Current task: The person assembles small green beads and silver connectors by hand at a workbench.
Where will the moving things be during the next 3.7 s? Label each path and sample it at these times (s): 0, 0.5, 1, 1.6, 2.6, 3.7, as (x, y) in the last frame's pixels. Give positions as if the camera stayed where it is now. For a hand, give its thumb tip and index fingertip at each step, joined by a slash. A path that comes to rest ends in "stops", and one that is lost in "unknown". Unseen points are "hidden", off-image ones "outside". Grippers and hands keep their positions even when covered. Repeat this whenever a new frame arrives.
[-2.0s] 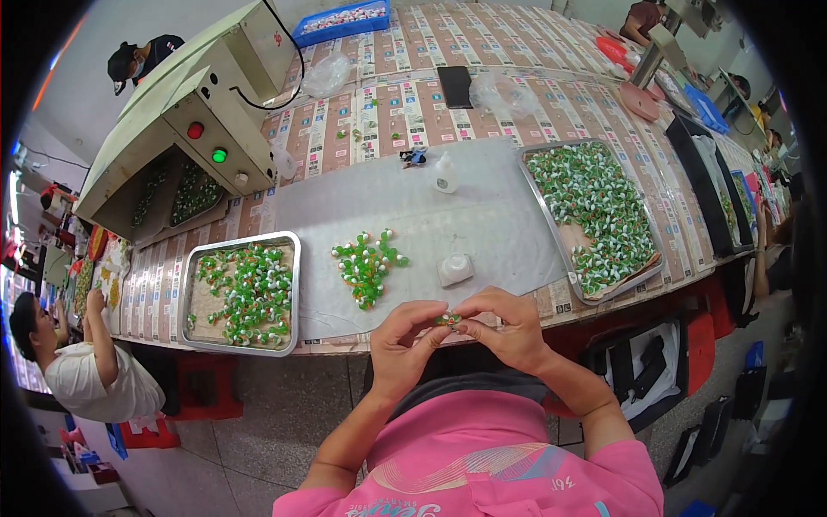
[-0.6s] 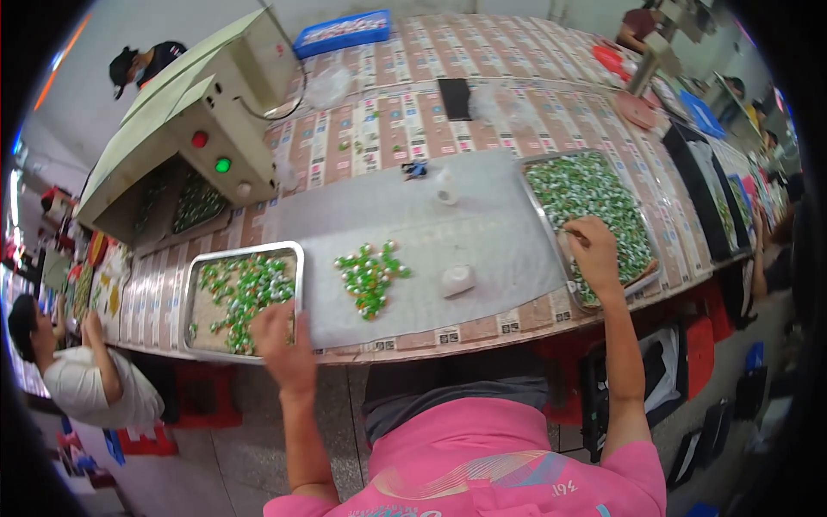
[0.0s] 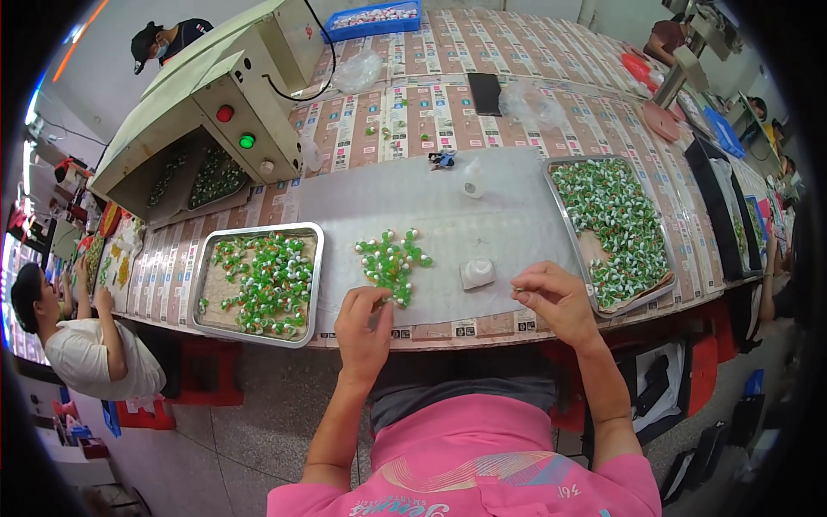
small green bead: hidden (411, 324) (438, 325) (471, 326) (408, 291) hidden
small silver and green connector: (516, 288) (485, 263) (481, 274) (483, 325) hidden hidden
left hand: (389, 308)/(387, 295) (418, 332)/(413, 318) (436, 333)/(434, 317) (467, 334)/(465, 318) (397, 308)/(399, 296) (383, 308)/(383, 294)
right hand: (520, 298)/(516, 284) (494, 269)/(489, 257) (488, 284)/(483, 269) (488, 331)/(485, 316) (574, 280)/(573, 265) (535, 296)/(530, 285)

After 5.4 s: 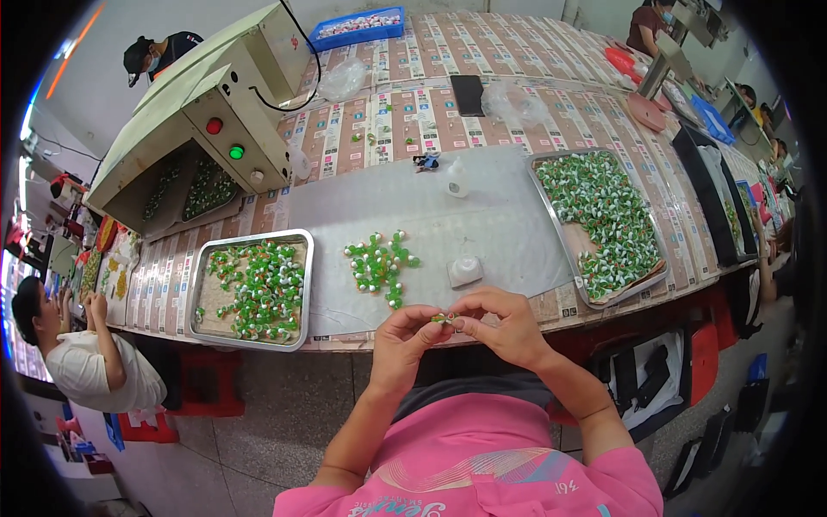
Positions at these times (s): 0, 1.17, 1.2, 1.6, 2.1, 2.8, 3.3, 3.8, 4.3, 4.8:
small green bead: hidden hidden hidden hidden hidden hidden hidden (394, 320) (427, 316) (445, 317)
small silver and green connector: hidden hidden hidden hidden (543, 249) (490, 274) (451, 263) (445, 262) (439, 316) (454, 317)
left hand: (437, 324)/(437, 311) (324, 310)/(319, 302) (311, 312)/(306, 303) (271, 308)/(267, 299) (377, 307)/(378, 293) (376, 304)/(388, 291) (361, 311)/(360, 303) (389, 326)/(390, 314) (425, 323)/(426, 308) (442, 323)/(442, 310)
right hand: (458, 324)/(455, 310) (593, 241)/(593, 229) (598, 237)/(597, 225) (594, 222)/(589, 209) (546, 257)/(544, 248) (494, 284)/(488, 271) (463, 269)/(455, 258) (456, 270)/(448, 260) (454, 325)/(448, 311) (465, 322)/(460, 310)

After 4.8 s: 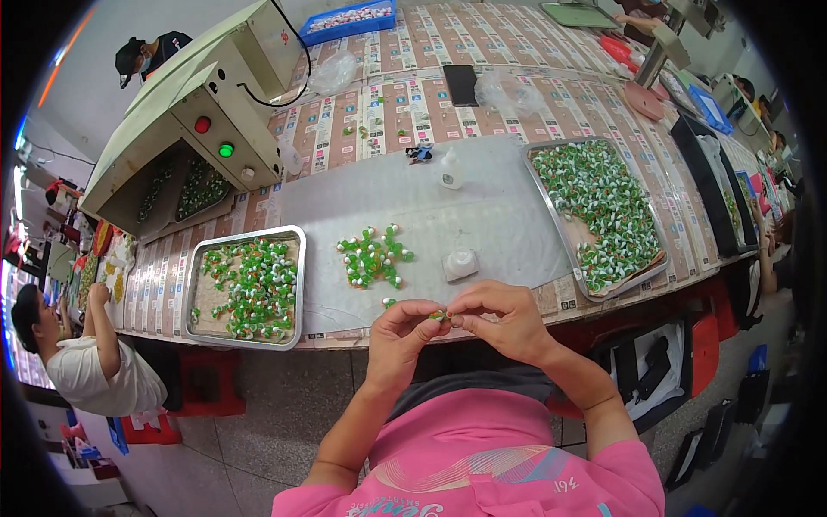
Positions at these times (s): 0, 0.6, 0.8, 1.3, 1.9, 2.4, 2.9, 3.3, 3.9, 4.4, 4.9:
small green bead: (438, 315) (450, 312) (458, 308) hidden hidden hidden hidden hidden hidden hidden hidden
small green bead: (389, 302) (389, 302) (389, 302) (389, 302) (389, 302) (385, 305) (401, 319) (419, 320) (435, 322) (442, 333) (417, 313)
small silver and green connector: hidden hidden hidden hidden (564, 233) (487, 273) (449, 252) (446, 269) (445, 323) (453, 333) hidden
left hand: (435, 322)/(435, 307) (445, 322)/(444, 309) (446, 320)/(444, 303) (272, 300)/(265, 290) (356, 310)/(351, 294) (383, 317)/(379, 304) (388, 330)/(386, 315) (405, 328)/(402, 314) (434, 329)/(430, 315) (444, 338)/(441, 326) (422, 320)/(422, 306)
right hand: (459, 320)/(454, 308) (463, 317)/(459, 302) (470, 313)/(465, 295) (615, 213)/(612, 202) (566, 237)/(563, 227) (492, 279)/(485, 268) (459, 256)/(453, 245) (457, 281)/(449, 267) (457, 326)/(450, 313) (461, 333)/(454, 322) (507, 308)/(501, 290)

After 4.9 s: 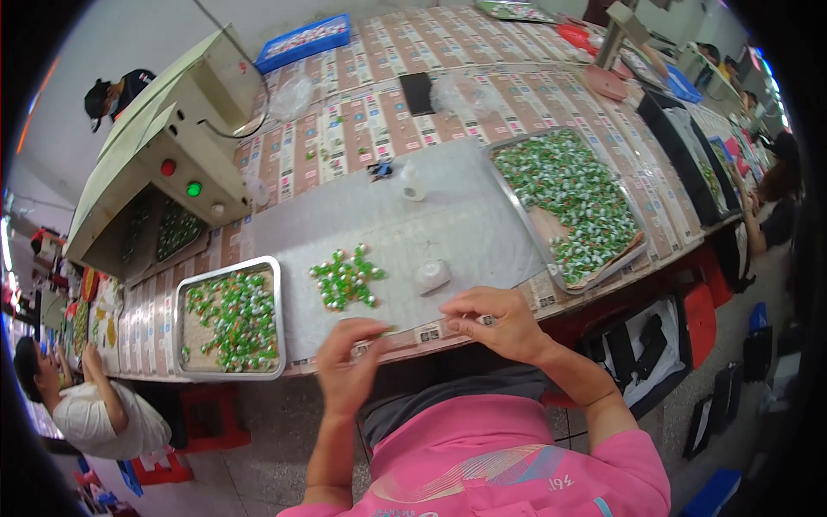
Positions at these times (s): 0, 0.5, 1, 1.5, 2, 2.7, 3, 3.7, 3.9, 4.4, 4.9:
small green bead: hidden hidden hidden hidden hidden (364, 331) (384, 336) (401, 344) (410, 342) (295, 318) hidden
small silver and green connector: hidden hidden (529, 237) (439, 302) (403, 271) (393, 322) (396, 336) (407, 341) (415, 339) hidden hidden
left hand: (379, 341)/(376, 328) (233, 349)/(225, 338) (294, 335)/(289, 321) (351, 316)/(349, 304) (351, 324)/(351, 318) (362, 339)/(364, 323) (379, 340)/(382, 326) (397, 346)/(398, 335) (406, 346)/(405, 336) (294, 334)/(291, 326) (234, 345)/(226, 336)
right hand: (460, 321)/(451, 304) (583, 215)/(577, 205) (534, 241)/(530, 231) (448, 308)/(443, 296) (413, 275)/(406, 266) (404, 324)/(396, 311) (404, 343)/(399, 328) (416, 343)/(407, 333) (424, 340)/(416, 332) (547, 247)/(543, 235) (545, 223)/(538, 213)

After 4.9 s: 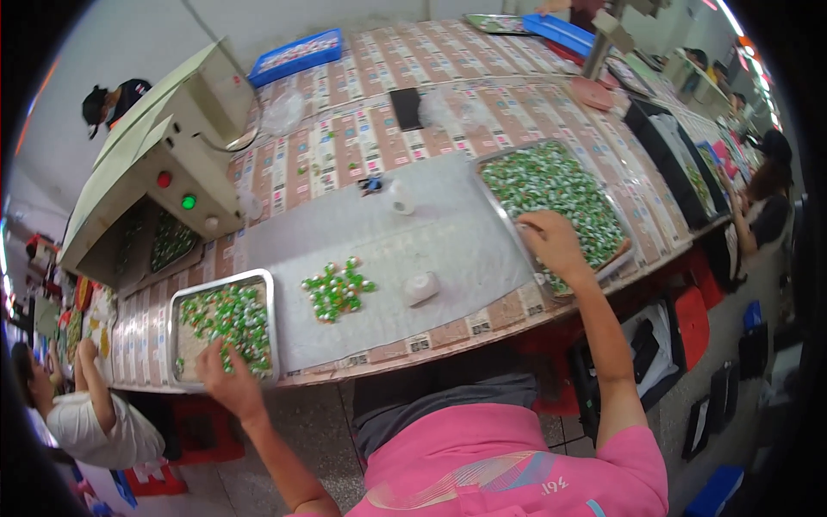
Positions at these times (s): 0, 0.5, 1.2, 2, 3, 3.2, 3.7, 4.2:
small green bead: hidden hidden hidden (379, 344) (412, 344) (364, 329) hidden hidden
small silver and green connector: hidden (447, 299) (390, 284) (391, 344) (417, 345) hidden hidden hidden
left hand: (232, 350)/(224, 341) (295, 329)/(293, 315) (324, 359)/(321, 344) (377, 349)/(379, 336) (409, 349)/(407, 339) (356, 342)/(353, 334) (229, 353)/(220, 346) (283, 333)/(278, 318)
right hand: (530, 232)/(523, 223) (453, 302)/(446, 287) (400, 287)/(392, 279) (401, 347)/(396, 334) (425, 345)/(416, 334) (474, 308)/(467, 295) (551, 233)/(546, 224) (479, 284)/(471, 274)

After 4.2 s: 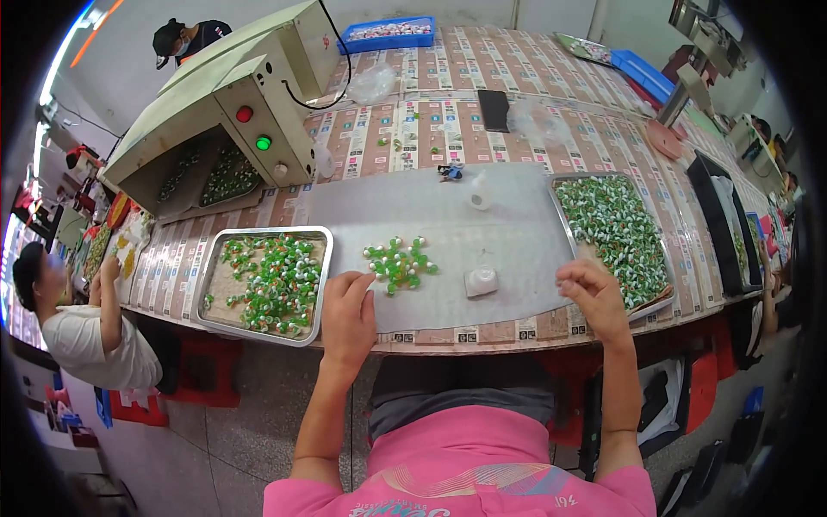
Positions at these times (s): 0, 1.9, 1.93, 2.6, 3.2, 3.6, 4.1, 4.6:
white plastic glue bottle: (481, 194) (481, 194) (481, 194) (481, 194) (481, 194) (481, 194) (484, 195) (529, 275)
small green bead: hidden (458, 327) (462, 327) (484, 328) (494, 332) (471, 328) hidden hidden
small silver and green connector: (561, 284) (478, 328) (477, 328) (491, 329) (500, 331) hidden hidden hidden
left hand: (369, 294)/(370, 276) (447, 326)/(457, 315) (451, 326)/(460, 316) (475, 329)/(480, 320) (490, 336)/(492, 326) (465, 333)/(464, 319) (277, 307)/(271, 298) (252, 298)/(248, 288)
right hand: (567, 285)/(563, 275) (487, 331)/(482, 317) (488, 332)/(482, 318) (501, 332)/(495, 319) (506, 337)/(503, 326) (510, 325)/(507, 305) (487, 200)/(499, 176) (512, 297)/(523, 261)

